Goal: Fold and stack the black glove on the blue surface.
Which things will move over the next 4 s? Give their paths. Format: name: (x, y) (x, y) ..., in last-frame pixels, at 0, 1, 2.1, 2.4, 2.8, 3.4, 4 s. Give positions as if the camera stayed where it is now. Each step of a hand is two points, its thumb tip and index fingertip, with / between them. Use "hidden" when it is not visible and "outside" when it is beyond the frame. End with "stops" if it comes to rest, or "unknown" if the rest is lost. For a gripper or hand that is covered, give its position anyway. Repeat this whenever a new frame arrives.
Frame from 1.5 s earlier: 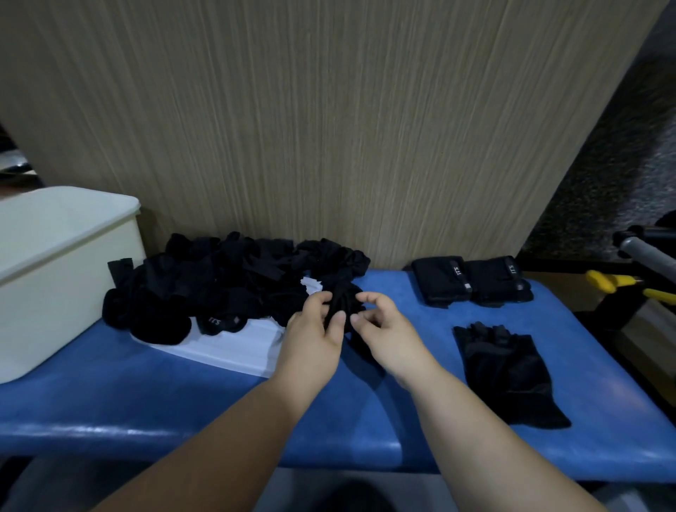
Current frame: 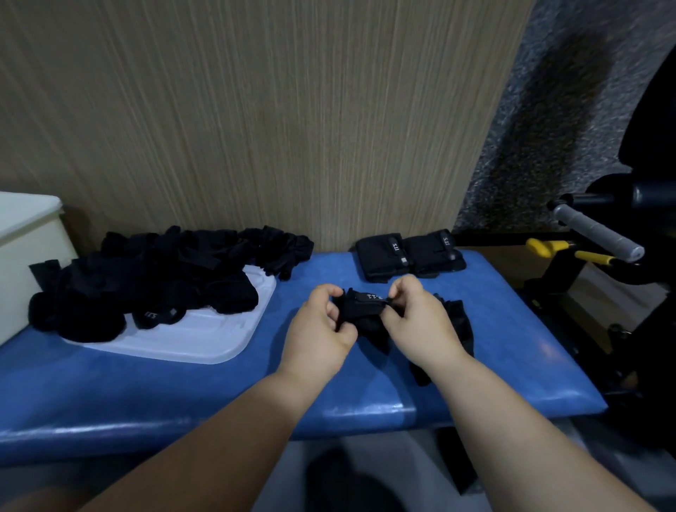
black fingerless glove: (367, 315) (379, 305) (350, 306) (369, 312) (382, 309) (363, 326) (364, 323)
left hand: (346, 324)/(346, 294) (355, 289)/(352, 313) (314, 286)/(328, 285) (344, 295)/(358, 296) (358, 305)/(348, 297) (344, 295)/(350, 298) (334, 298)/(342, 299)
right hand: (385, 307)/(390, 301) (409, 303)/(407, 294) (391, 291)/(389, 290) (383, 302)/(377, 308) (397, 299)/(394, 290) (396, 286)/(395, 296) (383, 295)/(379, 278)

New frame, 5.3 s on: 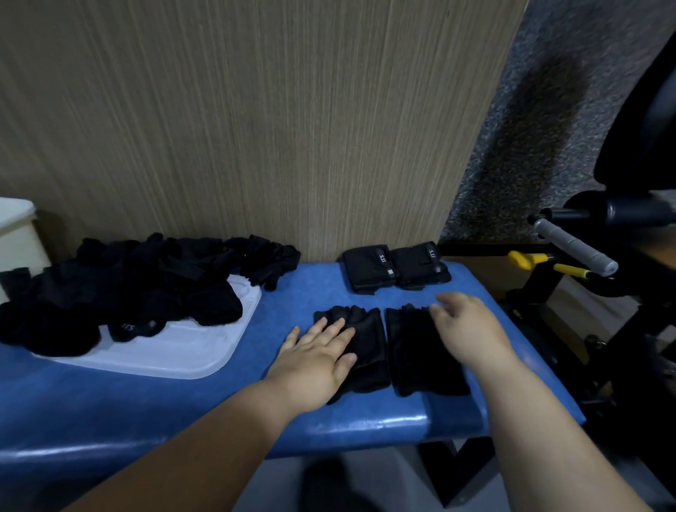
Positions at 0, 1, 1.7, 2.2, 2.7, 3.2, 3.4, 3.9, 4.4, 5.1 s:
black fingerless glove: (357, 348) (351, 374) (351, 374) (351, 374) (351, 374) (351, 374) (351, 374) (351, 374) (356, 362) (361, 323)
black fingerless glove: (425, 350) (374, 342) (374, 342) (354, 335) (356, 343) (352, 348) (352, 348) (358, 346) (357, 346) (360, 325)
left hand: (351, 349)/(352, 321) (347, 327)/(352, 319) (355, 321)/(346, 336) (322, 330)/(308, 307) (323, 324)/(317, 301) (346, 343)/(342, 313) (347, 345)/(340, 317) (332, 339)/(338, 316) (337, 380)/(349, 342) (340, 346)/(338, 319)
right hand: (433, 303)/(436, 297) (394, 301)/(394, 296) (390, 322)/(398, 344) (371, 314)/(374, 303) (369, 319)/(379, 298) (357, 338)/(358, 310) (358, 339)/(358, 312) (383, 335)/(372, 321) (401, 380)/(368, 346) (374, 335)/(372, 323)

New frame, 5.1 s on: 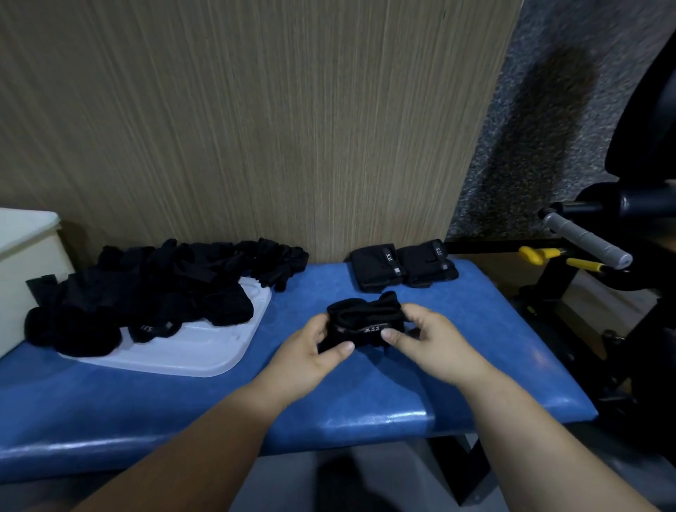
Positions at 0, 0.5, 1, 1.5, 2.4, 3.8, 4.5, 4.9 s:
black fingerless glove: (365, 320) (366, 336) (375, 342) (368, 346) (360, 354) (321, 271) stops
black fingerless glove: (365, 322) (366, 334) (375, 339) (369, 344) (361, 351) (323, 272) stops
left hand: (348, 343)/(345, 318) (340, 326)/(325, 299) (365, 337)/(364, 300) (363, 343)/(358, 310) (333, 323)/(321, 301) (310, 270)/(298, 265) (312, 272)/(309, 254) (315, 269)/(311, 255)
right hand: (381, 332)/(378, 320) (381, 320)/(385, 310) (385, 323)/(388, 290) (373, 333)/(371, 306) (370, 339)/(388, 344) (334, 283)/(338, 260) (334, 288)/(329, 258) (330, 282)/(332, 258)

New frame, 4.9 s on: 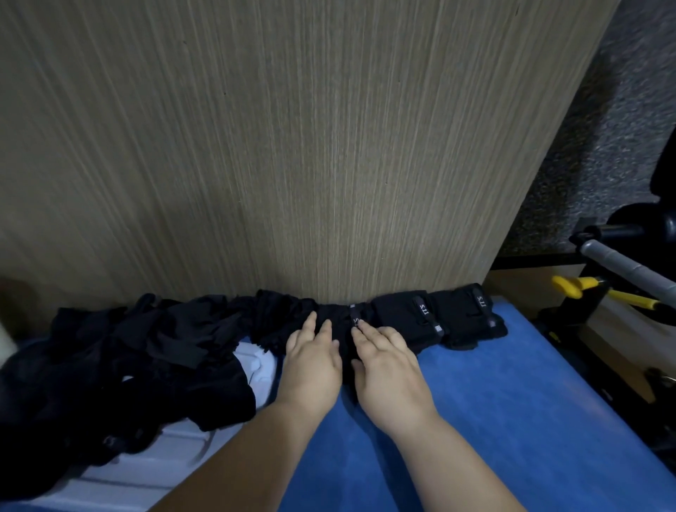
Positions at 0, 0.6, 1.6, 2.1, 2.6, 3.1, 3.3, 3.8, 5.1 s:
black fingerless glove: (222, 399) (222, 399) (220, 400) (242, 409) (328, 426) (426, 454) (432, 450) (438, 440) (412, 434)
left hand: (331, 333)/(324, 311) (333, 339)/(326, 315) (189, 423)/(195, 377) (221, 429)/(235, 404) (319, 436)/(326, 435) (417, 488)/(418, 490) (423, 464)/(409, 477) (420, 445)/(402, 451) (378, 405)/(395, 411)
right hand: (353, 353)/(352, 317) (358, 351)/(357, 318) (237, 418)/(238, 388) (253, 443)/(251, 406) (336, 450)/(344, 450) (440, 456)/(464, 461) (451, 446)/(485, 464) (462, 426)/(471, 428) (438, 486)/(450, 434)

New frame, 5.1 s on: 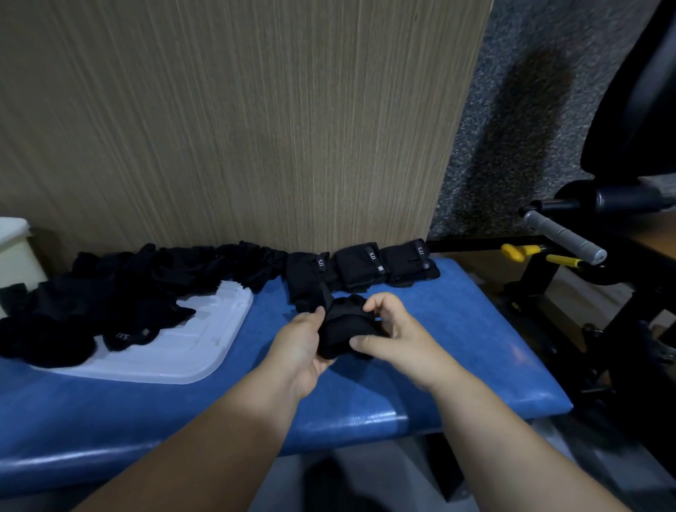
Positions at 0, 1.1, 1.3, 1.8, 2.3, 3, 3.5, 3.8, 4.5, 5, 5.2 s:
black fingerless glove: (344, 325) (380, 323) (376, 324) (363, 335) (349, 328) (362, 335) (414, 335) (419, 340) (412, 341) (419, 335) (419, 335)
left hand: (322, 308)/(334, 312) (369, 347)/(366, 324) (374, 319)/(374, 325) (356, 315)/(366, 310) (319, 297)/(337, 301) (323, 297)/(328, 307) (381, 304)/(371, 297) (406, 324)/(405, 307) (407, 343)/(392, 308) (271, 300)/(262, 279) (233, 286)/(227, 263)
right hand: (350, 341)/(364, 315) (402, 295)/(388, 294) (392, 297)/(378, 294) (370, 305)/(361, 300) (357, 363)/(356, 322) (366, 308)/(359, 324) (428, 319)/(431, 322) (429, 323)/(431, 295) (425, 324)/(426, 300) (308, 297)/(305, 285) (273, 288)/(276, 275)

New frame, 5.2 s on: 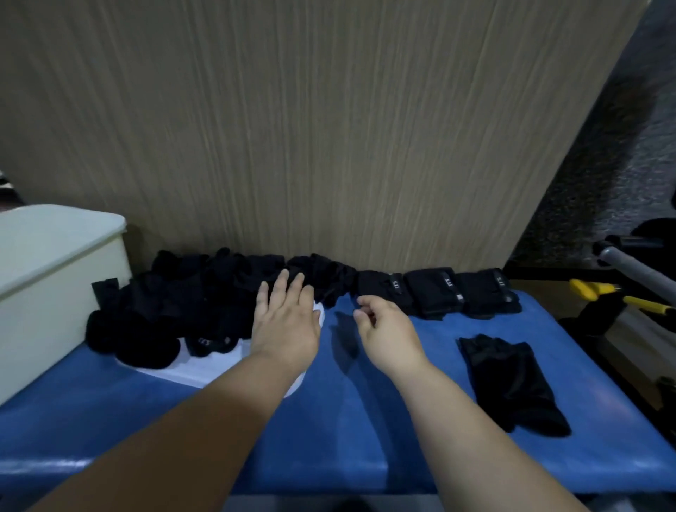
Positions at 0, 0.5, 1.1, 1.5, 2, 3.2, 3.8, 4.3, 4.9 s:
black fingerless glove: (330, 279) (320, 274) (319, 279) (327, 294) (333, 314) (376, 357) (392, 368) (397, 361) (391, 362)
left hand: (316, 302)/(308, 277) (299, 296)/(291, 272) (299, 294)/(299, 273) (320, 284)/(310, 285) (310, 310)/(315, 301) (348, 349)/(357, 341) (368, 337)/(374, 322) (378, 360)/(391, 344) (382, 354)/(374, 355)
right hand: (357, 309)/(356, 294) (320, 293)/(330, 275) (337, 290)/(325, 283) (340, 313)/(332, 299) (371, 323)/(360, 295) (392, 346)/(398, 326) (425, 347)/(403, 357) (412, 362)/(419, 359) (406, 385)/(409, 371)

